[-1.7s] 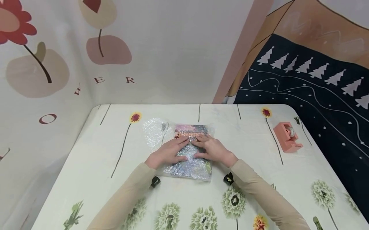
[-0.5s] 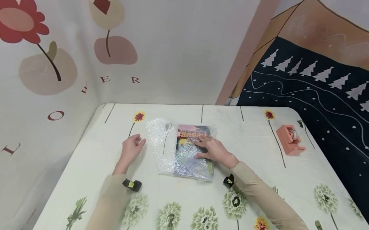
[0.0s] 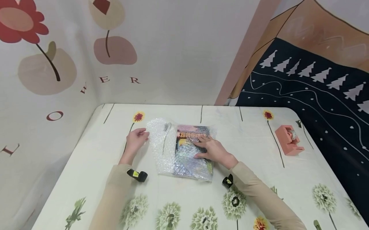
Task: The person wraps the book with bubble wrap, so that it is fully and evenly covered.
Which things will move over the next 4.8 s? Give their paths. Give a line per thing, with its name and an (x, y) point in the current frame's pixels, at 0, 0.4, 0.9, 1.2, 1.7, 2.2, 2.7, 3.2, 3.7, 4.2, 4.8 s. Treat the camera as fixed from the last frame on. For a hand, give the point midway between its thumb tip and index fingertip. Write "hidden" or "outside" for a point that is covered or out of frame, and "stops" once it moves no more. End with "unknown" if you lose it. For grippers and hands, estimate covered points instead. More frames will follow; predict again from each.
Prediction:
clear bubble wrap sheet: (181, 151) (182, 151) (188, 152) (192, 151) stops
left hand: (142, 132) (149, 132) (169, 127) (180, 127) (190, 133) (187, 138) (189, 141) (192, 143) stops

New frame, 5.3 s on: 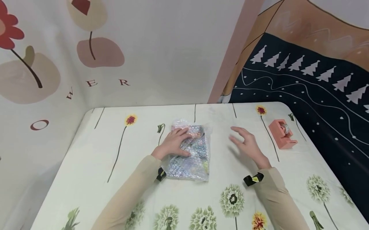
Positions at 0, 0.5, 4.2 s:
right hand: (227, 133) (275, 131) (292, 144)

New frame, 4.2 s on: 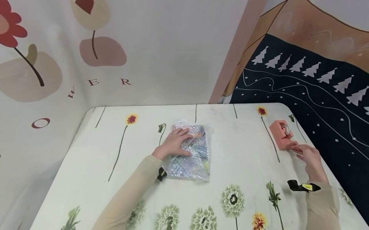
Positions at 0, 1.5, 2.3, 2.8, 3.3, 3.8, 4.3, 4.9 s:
piece of clear tape: hidden (287, 150) (271, 137) (243, 132) (219, 131) (198, 136) (192, 141) hidden
right hand: (292, 145) (283, 152) (267, 136) (239, 129) (215, 129) (194, 139) (188, 141) (185, 145)

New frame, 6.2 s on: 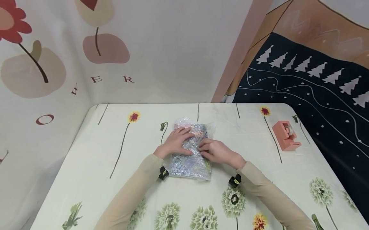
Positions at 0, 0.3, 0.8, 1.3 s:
right hand: (194, 151) (189, 149) (186, 149) unknown

